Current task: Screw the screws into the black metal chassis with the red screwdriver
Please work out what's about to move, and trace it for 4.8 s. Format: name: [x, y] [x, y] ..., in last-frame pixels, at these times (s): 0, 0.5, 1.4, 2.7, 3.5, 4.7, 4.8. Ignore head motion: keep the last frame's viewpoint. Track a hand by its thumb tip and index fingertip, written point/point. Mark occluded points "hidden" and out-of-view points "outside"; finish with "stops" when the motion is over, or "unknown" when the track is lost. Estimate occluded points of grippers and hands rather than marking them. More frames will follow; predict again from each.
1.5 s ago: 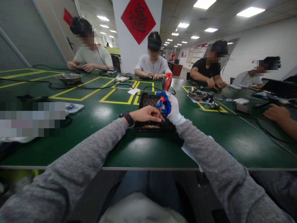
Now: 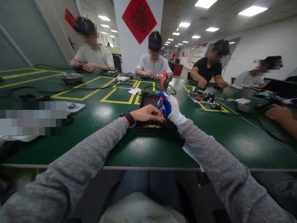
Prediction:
red and black screwdriver: [163, 92] [163, 92] [165, 92] [173, 91] [185, 91] [181, 90] [182, 90]
left hand: [162, 121]/[163, 122] [162, 121]/[163, 122] [162, 121]/[162, 122] [161, 122]/[162, 118] [160, 119]/[162, 114] [159, 117]/[163, 112] [158, 116]/[163, 111]
right hand: [164, 92]/[157, 95] [163, 92]/[158, 95] [162, 92]/[160, 93] [170, 85]/[168, 92] [183, 88]/[178, 91] [178, 87]/[174, 87] [179, 86]/[174, 88]

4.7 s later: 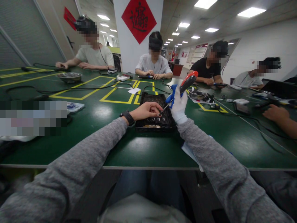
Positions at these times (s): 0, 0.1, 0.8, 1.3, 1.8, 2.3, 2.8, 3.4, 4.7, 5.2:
red and black screwdriver: [181, 90] [182, 90] [170, 94] [168, 94] [172, 94] [167, 93] [165, 92] stops
left hand: [159, 117]/[162, 111] [158, 116]/[163, 111] [159, 102]/[160, 120] [161, 106]/[160, 122] [162, 112]/[160, 119] [162, 121]/[164, 120] stops
right hand: [178, 86]/[174, 87] [179, 86]/[174, 87] [166, 91]/[165, 97] [164, 91]/[164, 97] [169, 90]/[165, 96] [164, 90]/[161, 95] stops

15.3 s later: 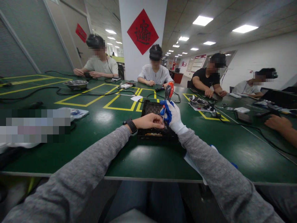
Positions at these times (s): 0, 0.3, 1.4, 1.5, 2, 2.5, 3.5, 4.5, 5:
red and black screwdriver: [167, 101] [165, 101] [166, 101] [166, 101] [166, 101] [166, 101] [159, 87] [137, 109] [138, 109]
left hand: [164, 128]/[163, 128] [163, 129]/[164, 129] [163, 129]/[164, 129] [163, 128]/[164, 129] [163, 128]/[164, 128] [164, 128]/[163, 128] [154, 106]/[156, 110] [137, 113]/[134, 117] [139, 115]/[133, 119]
right hand: [167, 101]/[163, 103] [166, 101]/[161, 104] [167, 101]/[161, 104] [167, 101]/[161, 104] [167, 101]/[161, 104] [167, 101]/[161, 103] [177, 96]/[165, 99] [165, 100]/[165, 99] [166, 112]/[170, 114]

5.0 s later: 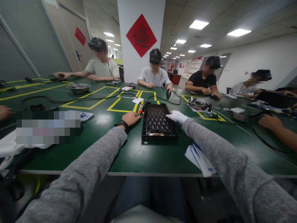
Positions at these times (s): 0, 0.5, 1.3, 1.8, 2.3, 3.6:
black metal chassis: [158, 121] [193, 109] [203, 118] [210, 123] stops
right hand: [167, 114]/[170, 115] [198, 106]/[198, 108] unknown

